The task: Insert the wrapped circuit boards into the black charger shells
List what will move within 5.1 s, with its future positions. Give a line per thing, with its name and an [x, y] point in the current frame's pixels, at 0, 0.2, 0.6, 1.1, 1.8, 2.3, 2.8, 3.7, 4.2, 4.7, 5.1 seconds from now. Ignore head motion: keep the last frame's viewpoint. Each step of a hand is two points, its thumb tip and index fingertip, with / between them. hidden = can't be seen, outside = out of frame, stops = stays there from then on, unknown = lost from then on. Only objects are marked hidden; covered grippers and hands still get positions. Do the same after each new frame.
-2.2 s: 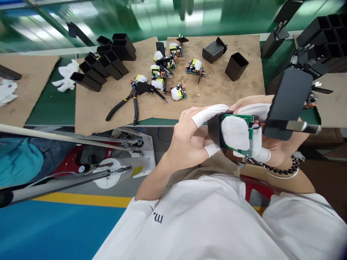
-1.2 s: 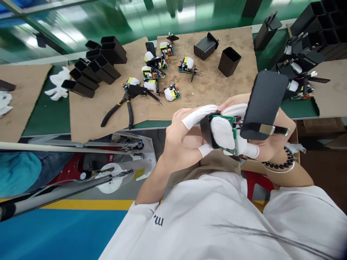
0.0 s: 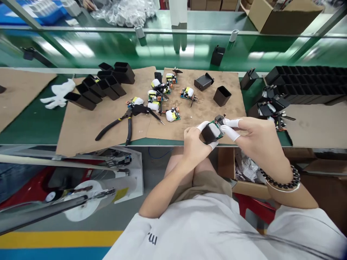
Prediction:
black charger shell: [209, 134] [210, 131] [213, 120] [209, 122] [209, 132] [209, 133] [208, 142] [204, 143] [203, 144] [208, 151] [202, 172]
wrapped circuit board with plug cap: [216, 129] [216, 122] [224, 119] hidden hidden hidden [209, 142] [206, 142] [209, 144] hidden hidden
left hand: [212, 141]/[209, 123] [214, 138]/[209, 121] [191, 143]/[185, 127] [186, 142]/[184, 131] [204, 139]/[204, 121] [201, 139]/[205, 122] [214, 156]/[206, 131] [210, 151]/[206, 130] [207, 152]/[209, 133] [212, 161]/[205, 147] [200, 180]/[197, 170]
right hand: [225, 127]/[223, 129] [218, 129]/[218, 130] [212, 130]/[214, 121] [209, 130]/[208, 124] [207, 138]/[211, 120] [211, 134]/[210, 127] [210, 129]/[211, 125] [215, 148]/[210, 140] [212, 144]/[208, 129] [204, 137]/[204, 139] [200, 155]/[199, 157]

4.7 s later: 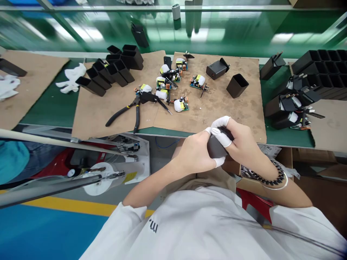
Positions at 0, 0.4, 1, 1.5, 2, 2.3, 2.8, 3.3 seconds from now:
black charger shell: [216, 146] [208, 167] [206, 141] [204, 149] [198, 168] [192, 169] [172, 171] [151, 164]
wrapped circuit board with plug cap: hidden hidden hidden hidden hidden hidden [174, 167] [152, 160]
left hand: [219, 157]/[213, 142] [205, 175]/[203, 164] [219, 153]/[207, 127] [197, 148]/[203, 134] [189, 168]/[194, 158] [184, 171]/[188, 159] [175, 181]/[170, 171] [160, 171]/[152, 165]
right hand: [214, 131]/[213, 133] [208, 150]/[207, 151] [194, 131]/[197, 144] [206, 132]/[209, 137] [204, 152]/[201, 155] [193, 155]/[191, 156] [96, 118]/[114, 108] [120, 129]/[126, 113]

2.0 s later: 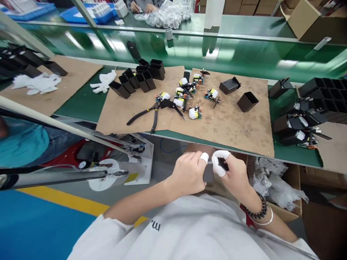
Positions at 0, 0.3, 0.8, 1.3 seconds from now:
black charger shell: [208, 173] [202, 173] [179, 175] [160, 165]
wrapped circuit board with plug cap: hidden hidden [180, 171] [162, 162]
left hand: [198, 172]/[204, 163] [193, 175]/[197, 164] [180, 185]/[177, 175] [167, 173]/[161, 166]
right hand: [215, 158]/[212, 160] [205, 160]/[202, 161] [122, 117]/[137, 110] [140, 129]/[146, 115]

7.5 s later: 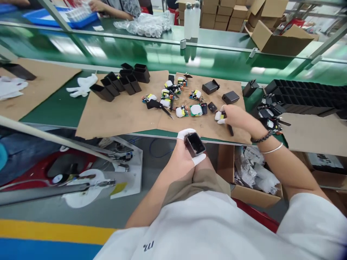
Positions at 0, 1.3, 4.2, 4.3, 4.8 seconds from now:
black charger shell: [194, 144] [193, 151] [199, 137] [199, 134] [207, 149]
wrapped circuit board with plug cap: [220, 116] [228, 134] [208, 139] [207, 135] [209, 141]
left hand: [204, 156]/[195, 133] [209, 167]/[195, 139] [205, 146]/[196, 136] [207, 147]/[197, 137] [209, 163]/[199, 145]
right hand: [222, 120]/[221, 113] [226, 139]/[220, 128] [201, 145]/[213, 130] [199, 144]/[210, 127] [224, 137]/[224, 122]

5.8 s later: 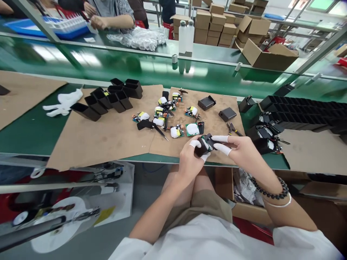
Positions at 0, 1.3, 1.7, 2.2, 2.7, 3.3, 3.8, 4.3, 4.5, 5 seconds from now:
black charger shell: [202, 147] [194, 143] [198, 163] [185, 171] [194, 162] [204, 77] [183, 77] stops
wrapped circuit board with plug cap: [207, 142] [204, 144] [202, 149] [200, 154] [197, 161] [198, 104] [198, 76] hidden hidden hidden
black charger shell: [86, 111] [86, 111] [86, 111] [86, 111] [86, 111] [86, 111] [85, 111] [147, 138] [178, 151] [182, 149]
left hand: [206, 151]/[202, 146] [196, 162]/[188, 144] [208, 168]/[195, 148] [197, 167]/[191, 153] [187, 149]/[196, 157] [153, 147]/[149, 141] [103, 114]/[76, 97] [161, 147]/[145, 125] [188, 156]/[182, 135] [191, 158]/[183, 135]
right hand: [214, 146]/[209, 139] [198, 155]/[201, 148] [206, 157]/[194, 160] [215, 171]/[216, 169] [200, 169]/[193, 152] [203, 80]/[207, 78] [205, 95]/[209, 99] [223, 139]/[222, 127] [216, 142]/[214, 127] [192, 132]/[185, 127]

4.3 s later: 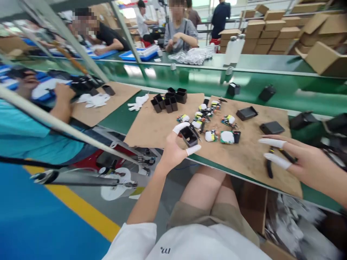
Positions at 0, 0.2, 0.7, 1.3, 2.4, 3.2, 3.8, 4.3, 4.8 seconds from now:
wrapped circuit board with plug cap: [228, 137] [228, 137] [225, 138] [241, 143] [244, 186] [246, 191] [247, 191] [249, 199] [238, 186]
black charger shell: [189, 136] [211, 155] [215, 154] [214, 155] [226, 177] [228, 182] [229, 183] [230, 186] [227, 179]
left hand: [199, 146]/[190, 126] [220, 162]/[217, 140] [222, 164]/[218, 141] [219, 165]/[218, 141] [238, 193]/[237, 163] [236, 195]/[240, 168] [235, 194]/[241, 170] [240, 199]/[243, 175] [238, 194]/[237, 168]
right hand: [265, 154]/[265, 141] [253, 156]/[253, 140] [226, 140]/[220, 134] [250, 154]/[251, 139] [236, 205]/[240, 170] [240, 210]/[250, 172] [239, 209]/[248, 174] [240, 215]/[255, 188] [234, 202]/[241, 170]

